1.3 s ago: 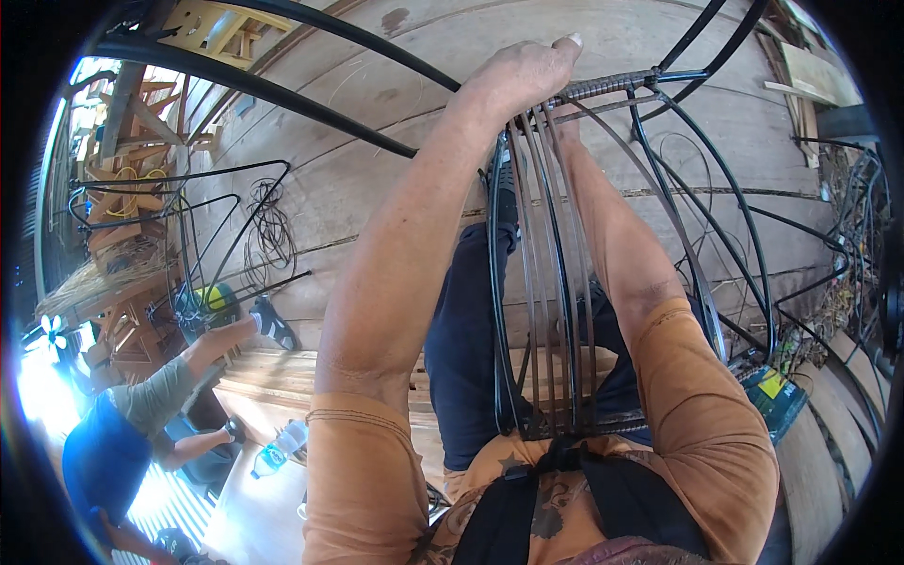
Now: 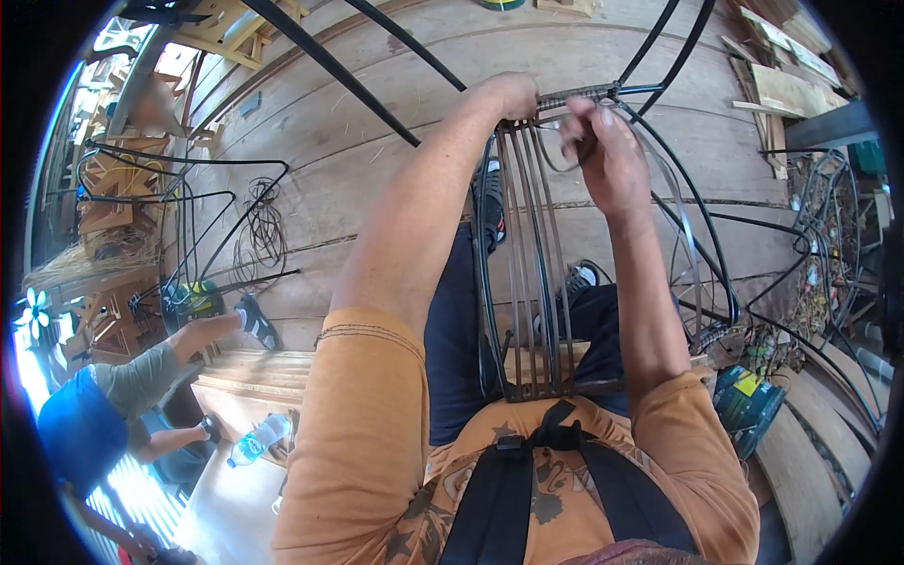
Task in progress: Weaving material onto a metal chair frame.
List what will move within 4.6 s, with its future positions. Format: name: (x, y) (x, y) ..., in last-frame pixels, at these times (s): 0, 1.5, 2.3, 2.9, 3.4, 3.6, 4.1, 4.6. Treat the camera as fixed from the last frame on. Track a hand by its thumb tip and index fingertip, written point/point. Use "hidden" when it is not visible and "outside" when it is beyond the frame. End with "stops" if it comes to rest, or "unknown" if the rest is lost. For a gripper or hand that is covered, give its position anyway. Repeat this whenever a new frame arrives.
black metal chair frame: (572, 120) (551, 136) (562, 138) (554, 129) (564, 129) (558, 129) (563, 139) (560, 139)
long brown weaving strip: (565, 162) (568, 211) (572, 217) (575, 209) stops
left hand: (521, 110)/(524, 106) (549, 197)/(536, 196) (537, 246)/(534, 250) (416, 436)/(416, 439) (447, 491)/(449, 487) (445, 483)/(445, 480) outside (536, 207)/(549, 189)
right hand: (592, 115)/(565, 121) (591, 167)/(579, 186) (590, 163)/(579, 181) (587, 183)/(577, 204) (577, 191)/(567, 211) (575, 193)/(563, 213) (575, 189)/(565, 207) (580, 195)/(568, 210)

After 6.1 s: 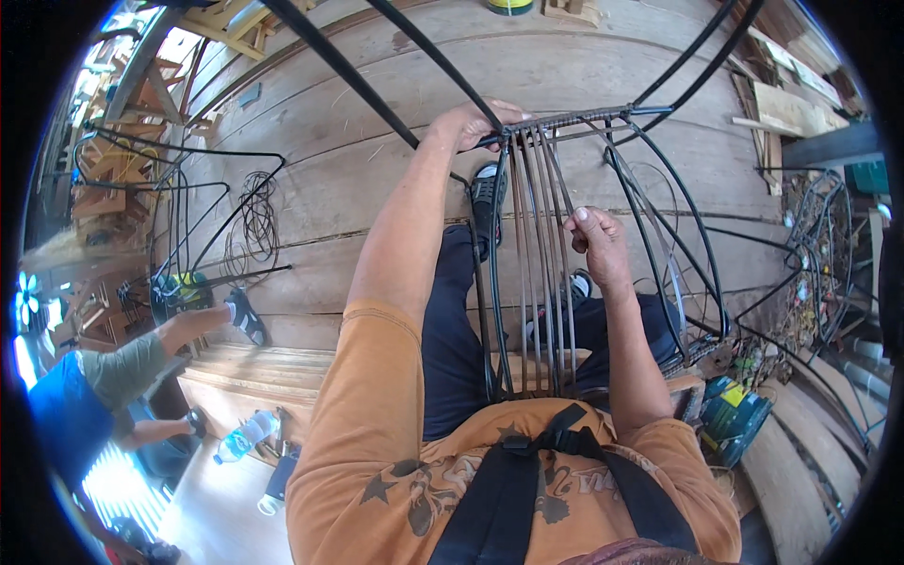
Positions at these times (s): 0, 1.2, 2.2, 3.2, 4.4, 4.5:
long brown weaving strip: (573, 223) (570, 226) (571, 221) (552, 174) stops
right hand: (580, 211)/(570, 230) (571, 215)/(562, 233) (569, 217)/(561, 234) (555, 162)/(544, 169) (567, 181)/(558, 181) (559, 179)/(552, 178)

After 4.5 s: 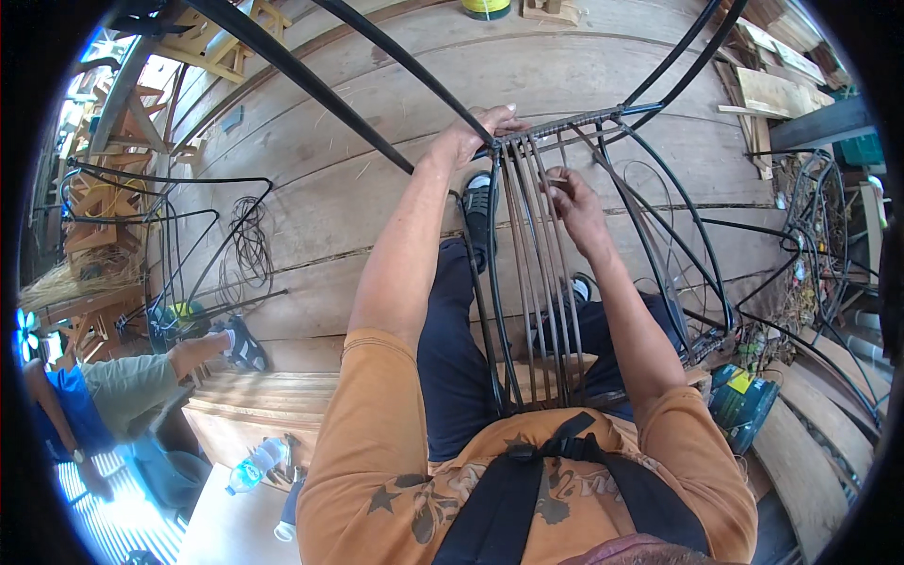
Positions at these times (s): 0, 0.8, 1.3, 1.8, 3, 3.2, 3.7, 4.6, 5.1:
long brown weaving strip: (548, 181) (545, 138) (543, 146) (544, 145) (508, 51) (482, 54) (524, 40) (476, 81) (494, 102)
left hand: (512, 108)/(522, 127) (513, 112)/(520, 133) (515, 111)/(522, 132) (514, 131)/(522, 137) (523, 120)/(524, 135) (519, 121)/(525, 130) (522, 126)/(528, 136) (505, 132)/(504, 144) (469, 140)/(468, 136)
right hand: (550, 187)/(543, 187) (532, 155)/(523, 148) (535, 169)/(528, 161) (551, 174)/(556, 153) outside (442, 4)/outside outside (514, 150)/(509, 149) (532, 180)/(528, 190)

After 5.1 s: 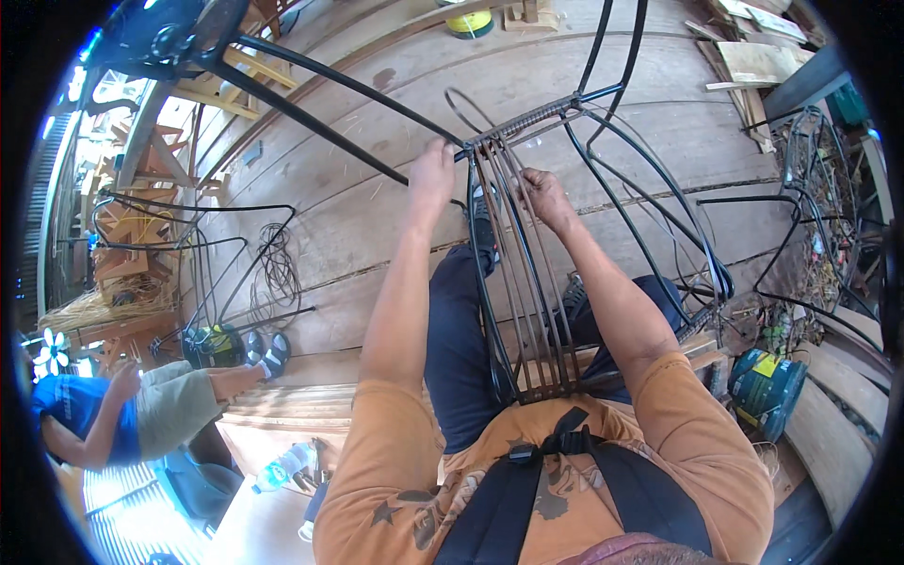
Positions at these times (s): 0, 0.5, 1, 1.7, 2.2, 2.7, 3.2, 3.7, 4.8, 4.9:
black metal chair frame: (530, 148) (524, 154) (533, 146) (542, 147) (543, 150) (551, 154) (526, 144) (510, 135) (567, 157) (567, 158)
long brown weaving strip: (473, 113) (504, 165) (476, 122) (396, 144) (460, 103) (422, 117) (452, 110) (358, 127) (561, 284) (569, 305)
left hand: (451, 150)/(452, 146) (480, 129)/(482, 119) (308, 163)/(324, 146) (338, 126)/(333, 122) (460, 113)/(477, 113) (371, 118)/(369, 134) (446, 113)/(455, 115) (192, 133)/(197, 128) (562, 243)/(568, 250) (562, 256)/(566, 267)
right hand: (518, 179)/(515, 189) (526, 172)/(519, 180) (526, 176)/(524, 192) (523, 180)/(521, 191) (523, 185)/(520, 190) (525, 181)/(525, 190) (506, 174)/(503, 186) (508, 172)/(510, 180) (575, 317)/(574, 306) (617, 331)/(620, 314)

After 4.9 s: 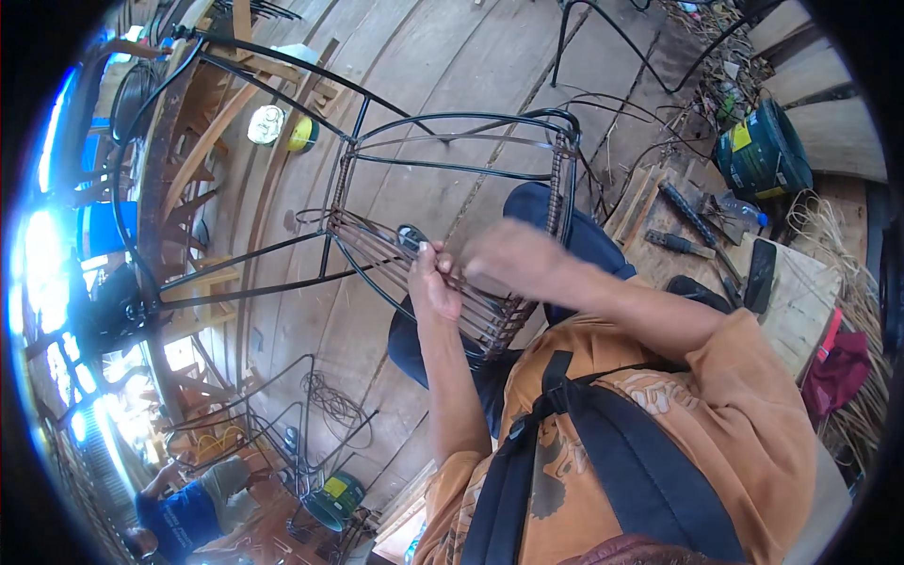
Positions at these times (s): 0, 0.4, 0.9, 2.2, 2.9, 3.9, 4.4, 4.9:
black metal chair frame: (360, 188) (362, 194) (374, 186) (377, 183) (356, 207) (375, 188) (395, 175) (390, 183)
long brown weaving strip: (445, 268) (479, 249) (467, 260) (484, 213) (490, 187) (400, 213) (340, 227) (328, 248)
left hand: (419, 242)/(434, 244) (433, 237)/(448, 242) (430, 240)/(441, 246) (419, 257)/(435, 266) (430, 265)/(446, 273) (310, 340)/(324, 332) (307, 262)/(314, 257) (311, 242)/(321, 238)
right hand: (482, 254)/(480, 240) (602, 213)/(595, 203) (764, 143)/(765, 128) (612, 197)/(610, 200) (606, 207)/(607, 205) (395, 211)/(400, 218) (410, 209)/(422, 223) (407, 218)/(416, 229)

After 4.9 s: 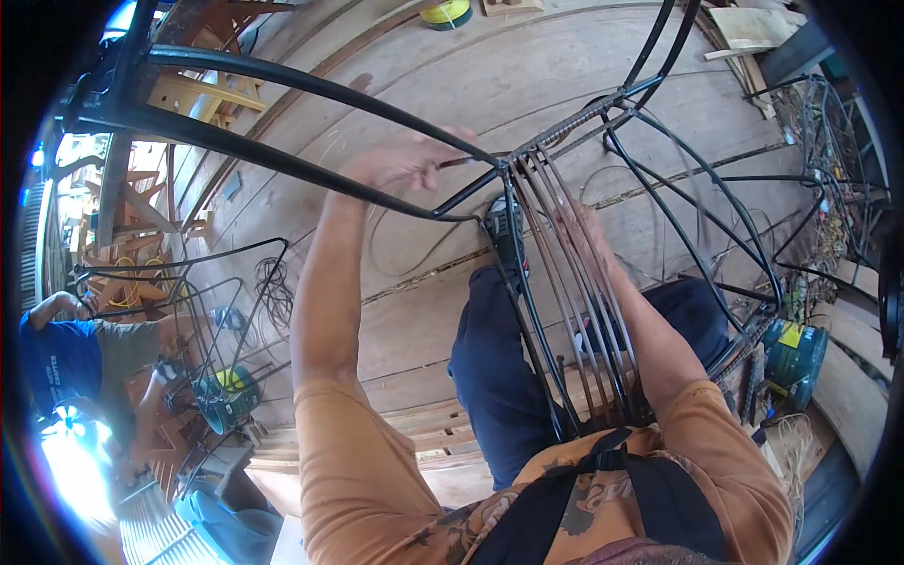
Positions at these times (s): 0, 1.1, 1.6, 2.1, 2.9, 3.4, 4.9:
black metal chair frame: (569, 153) (579, 156) (551, 154) (564, 157) (547, 156) (525, 143) (602, 167)
long brown weaving strip: (445, 164) (391, 153) (375, 145) (406, 114) (453, 118) (575, 203) hidden
left hand: (444, 146)/(449, 147) (283, 160)/(285, 133) (146, 164)/(147, 161) (252, 120)/(259, 118) (405, 99)/(380, 120) (381, 148)/(386, 167) (329, 160)/(330, 186)
right hand: (560, 204)/(557, 222) (558, 190)/(556, 210) (540, 194)/(538, 215) (553, 198)/(549, 210) (552, 197)/(549, 215) (589, 227)/(592, 218) unknown

